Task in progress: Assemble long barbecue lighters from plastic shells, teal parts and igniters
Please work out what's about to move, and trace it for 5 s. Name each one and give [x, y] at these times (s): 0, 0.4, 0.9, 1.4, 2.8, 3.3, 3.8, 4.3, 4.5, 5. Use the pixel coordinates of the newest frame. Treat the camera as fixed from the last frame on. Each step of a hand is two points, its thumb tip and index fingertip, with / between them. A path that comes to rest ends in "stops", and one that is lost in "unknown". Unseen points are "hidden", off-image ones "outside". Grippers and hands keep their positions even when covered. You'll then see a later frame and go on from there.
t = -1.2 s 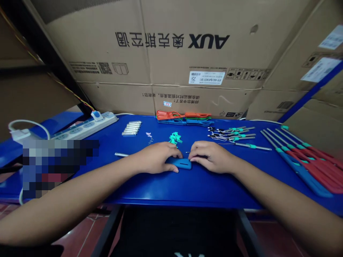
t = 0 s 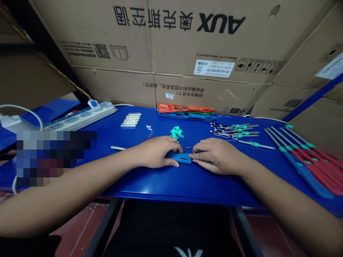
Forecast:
blue long barbecue lighter: [178, 158] [178, 158] [180, 157] [180, 157] [181, 158] [184, 155] [183, 159] stops
small red-handled screwdriver: [190, 148] [190, 148] [208, 148] [208, 135] [199, 138] [199, 135] [194, 140] [198, 140] [199, 142] [199, 144]
left hand: [179, 166]/[182, 155] [182, 167]/[185, 155] [189, 166]/[190, 155] [189, 167]/[191, 155] [190, 167]/[192, 155] [194, 163]/[194, 154] [201, 149]/[200, 156] stops
right hand: [196, 160]/[191, 160] [194, 161]/[192, 162] [207, 153]/[206, 149] [214, 138]/[210, 134] [201, 133]/[193, 124] [184, 138]/[206, 141] [200, 131]/[195, 132] unknown

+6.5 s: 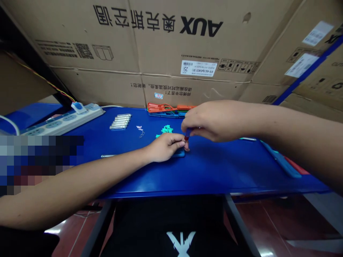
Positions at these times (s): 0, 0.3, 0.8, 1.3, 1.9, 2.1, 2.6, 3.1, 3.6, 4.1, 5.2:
blue long barbecue lighter: [176, 154] [172, 153] [167, 153] [167, 153] [160, 153] [166, 148] [191, 138] [264, 139] [277, 145] [266, 147] [275, 138]
small red-handled screwdriver: [186, 138] [185, 136] [182, 132] [179, 130] [205, 140] stops
left hand: [187, 143]/[187, 150] [184, 140]/[189, 139] [176, 124]/[182, 134] [175, 121]/[182, 134] [156, 161]/[160, 149] [162, 154]/[166, 143] [178, 206]/[180, 198] [180, 198]/[181, 192] [179, 192]/[182, 188] [179, 194]/[181, 189] [160, 115]/[159, 115]
right hand: [189, 135]/[187, 134] [188, 133]/[193, 133] [180, 137]/[186, 136] [187, 139]/[185, 140] [209, 141]/[209, 140] [189, 155]/[183, 143] [197, 149]/[193, 141] [263, 151]/[264, 141] [277, 152]/[280, 149] [267, 150]/[268, 149] [216, 112]/[218, 110]

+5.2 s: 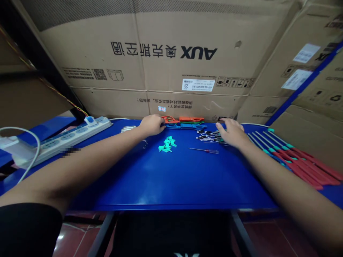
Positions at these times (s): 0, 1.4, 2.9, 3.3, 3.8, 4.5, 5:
blue plastic half shell: hidden hidden [184, 182] [185, 179] [185, 179] [181, 173] [178, 173]
metal igniter tube with teal collar and wires: [239, 152] [239, 152] [239, 152] [239, 152] [230, 154] [193, 138] [194, 172]
left hand: [164, 127]/[163, 126] [165, 120]/[164, 121] [170, 183]/[173, 184] [171, 182]/[175, 184] [171, 182]/[175, 184] [177, 167]/[173, 156] [173, 168]/[177, 168]
right hand: [217, 124]/[219, 121] [220, 134]/[218, 134] [221, 141]/[222, 142] [220, 137]/[221, 137] [225, 151]/[227, 146] [203, 140]/[200, 139] [204, 183]/[203, 179]

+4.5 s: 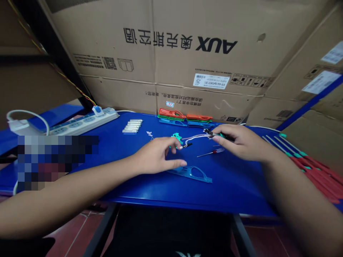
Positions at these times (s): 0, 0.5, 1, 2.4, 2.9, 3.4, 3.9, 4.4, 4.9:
metal igniter tube with teal collar and wires: [224, 136] [213, 176] [200, 172] [200, 171] [213, 178] [200, 174] [194, 175] stops
left hand: [184, 165]/[180, 154] [179, 166]/[183, 166] [183, 169]/[184, 169] [177, 166]/[181, 168] [174, 166]/[179, 167] [181, 174]/[186, 173] stops
right hand: [214, 140]/[210, 138] [211, 184]/[209, 180] [193, 173]/[184, 169] [191, 169]/[183, 171] [197, 170]/[194, 167] [197, 176]/[195, 175] stops

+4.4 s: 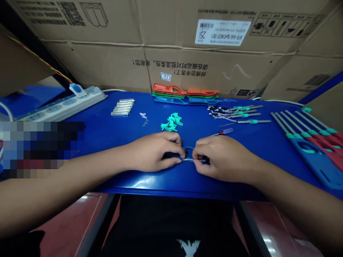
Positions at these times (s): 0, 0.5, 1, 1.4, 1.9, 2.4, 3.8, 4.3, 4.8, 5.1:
blue plastic half shell: [187, 156] [186, 156] [187, 155] [187, 155] [187, 155] [188, 155] [189, 156] [190, 157] [190, 157] [194, 157]
metal igniter tube with teal collar and wires: [199, 160] [198, 160] [202, 159] [201, 159] [209, 157] [216, 153] [209, 154] [211, 156] [214, 154] [214, 154]
left hand: [180, 162]/[186, 160] [180, 162]/[186, 161] [179, 162]/[184, 161] [179, 162]/[185, 161] [179, 163]/[184, 162] [179, 163]/[184, 163] [179, 165]/[201, 157] [181, 165]/[200, 159] [191, 164]/[203, 149] [205, 164]/[206, 156]
right hand: [199, 160]/[198, 164] [199, 159]/[197, 163] [200, 159]/[196, 162] [198, 159]/[197, 162] [207, 156]/[202, 159] [211, 156]/[203, 157] [206, 153]/[198, 155] [210, 155]/[202, 150] [214, 158]/[207, 157] [213, 159]/[207, 158]

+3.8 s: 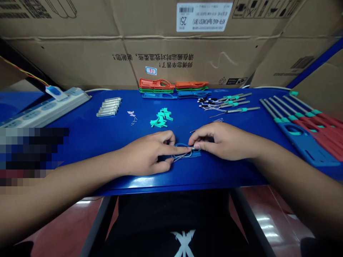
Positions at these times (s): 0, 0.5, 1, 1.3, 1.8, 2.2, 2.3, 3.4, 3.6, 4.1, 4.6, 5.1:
blue plastic half shell: [180, 151] [181, 151] [180, 152] [185, 151] [183, 148] [182, 151] [182, 151] [183, 154] [183, 155] [182, 157] stops
metal igniter tube with teal collar and wires: [199, 146] [201, 148] [205, 146] [204, 146] [213, 143] [209, 143] [209, 142] [210, 142] [211, 143] [211, 144] [211, 144] [211, 147]
left hand: [171, 161]/[192, 150] [172, 160]/[191, 152] [181, 158]/[193, 143] [195, 157]/[197, 149] [197, 149]/[197, 147] [191, 149]/[197, 150] [190, 149]/[197, 150] [189, 148]/[194, 151] [192, 150]/[195, 151] [193, 153]/[194, 153] [193, 154]/[193, 154] [193, 148]/[193, 150]
right hand: [196, 145]/[189, 148] [200, 147]/[192, 144] [204, 150]/[198, 150] [203, 151]/[198, 150] [209, 148]/[200, 140] [202, 149]/[196, 149] [202, 149]/[196, 149] [203, 148]/[197, 149] [202, 148]/[198, 149] [202, 151]/[197, 151] [200, 152]/[195, 154] [199, 153]/[195, 156]

